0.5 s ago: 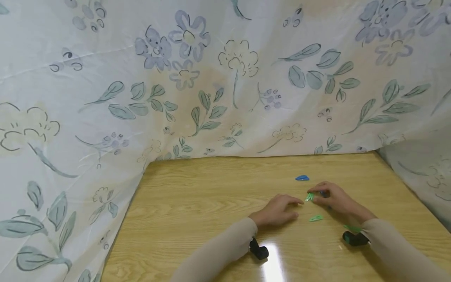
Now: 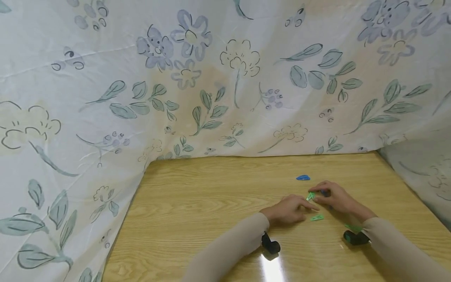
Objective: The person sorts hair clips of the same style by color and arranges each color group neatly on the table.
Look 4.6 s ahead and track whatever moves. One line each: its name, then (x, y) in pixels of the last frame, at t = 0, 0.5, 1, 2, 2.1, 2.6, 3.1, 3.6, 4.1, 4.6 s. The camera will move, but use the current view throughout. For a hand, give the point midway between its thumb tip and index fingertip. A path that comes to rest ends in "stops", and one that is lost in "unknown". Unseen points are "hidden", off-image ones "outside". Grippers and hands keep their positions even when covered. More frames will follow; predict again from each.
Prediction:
green snap hair clip: (317, 218) (317, 218) (319, 222) (317, 224) (317, 225) (319, 223) (317, 220) (312, 227) (314, 217) (312, 207)
left hand: (315, 214) (321, 216) (324, 219) (323, 227) (323, 227) (322, 224) (321, 222) (312, 220) (315, 217) (313, 213)

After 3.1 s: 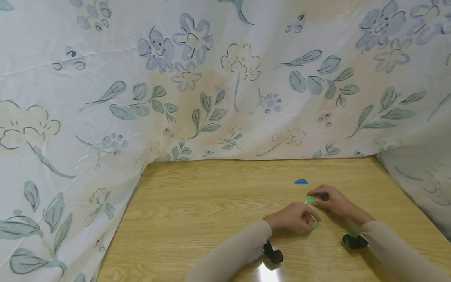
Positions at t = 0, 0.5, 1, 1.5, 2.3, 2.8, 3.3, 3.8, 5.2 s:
green snap hair clip: (315, 225) (310, 232) (312, 222) (310, 211) (285, 202) (256, 195) (232, 194) (232, 196) (233, 198)
left hand: (319, 226) (310, 225) (313, 221) (311, 218) (288, 207) (258, 199) (234, 198) (231, 199) (235, 199)

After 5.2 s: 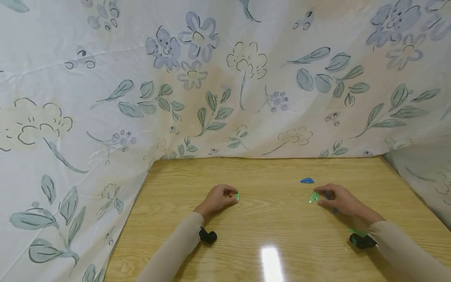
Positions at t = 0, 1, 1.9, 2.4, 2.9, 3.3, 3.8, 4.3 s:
green snap hair clip: (316, 197) (317, 198) (314, 198) (303, 194) (285, 196) (271, 196) (253, 198) (245, 198)
right hand: (318, 196) (317, 200) (315, 199) (303, 193) (286, 196) (272, 196) (255, 198) (246, 200)

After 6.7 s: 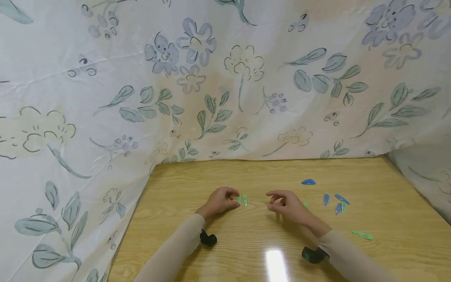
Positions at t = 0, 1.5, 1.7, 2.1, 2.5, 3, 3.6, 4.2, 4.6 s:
green snap hair clip: (305, 206) (299, 206) (298, 207) (296, 208) (295, 209) (294, 209) (287, 204) (275, 202) (266, 198)
right hand: (269, 201) (300, 206) (298, 207) (297, 210) (297, 210) (295, 210) (289, 203) (278, 201) (268, 198)

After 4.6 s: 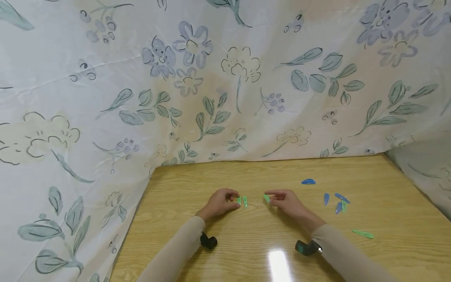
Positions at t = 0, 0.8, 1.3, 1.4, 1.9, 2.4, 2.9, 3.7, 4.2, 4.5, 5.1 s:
green snap hair clip: (266, 198) (253, 197) (252, 200) stops
right hand: (269, 198) (255, 197) (256, 201) (256, 202) (255, 202) (253, 202) (260, 195) (279, 198) (303, 200) (322, 202) (346, 205)

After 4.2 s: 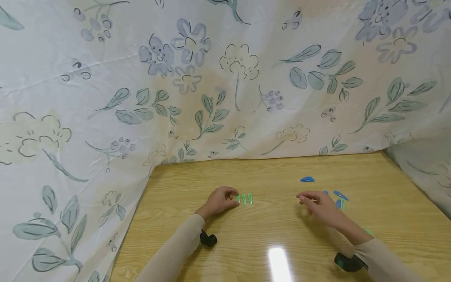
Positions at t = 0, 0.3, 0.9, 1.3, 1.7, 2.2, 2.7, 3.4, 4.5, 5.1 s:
green snap hair clip: (342, 203) (342, 203) (342, 203) (341, 200) (340, 200) (337, 193) (329, 185) (310, 189) (282, 194) (262, 199)
right hand: (300, 197) (320, 199) (344, 202) (343, 201) (344, 201) (340, 192) (329, 183) (311, 187) (282, 192) (263, 197)

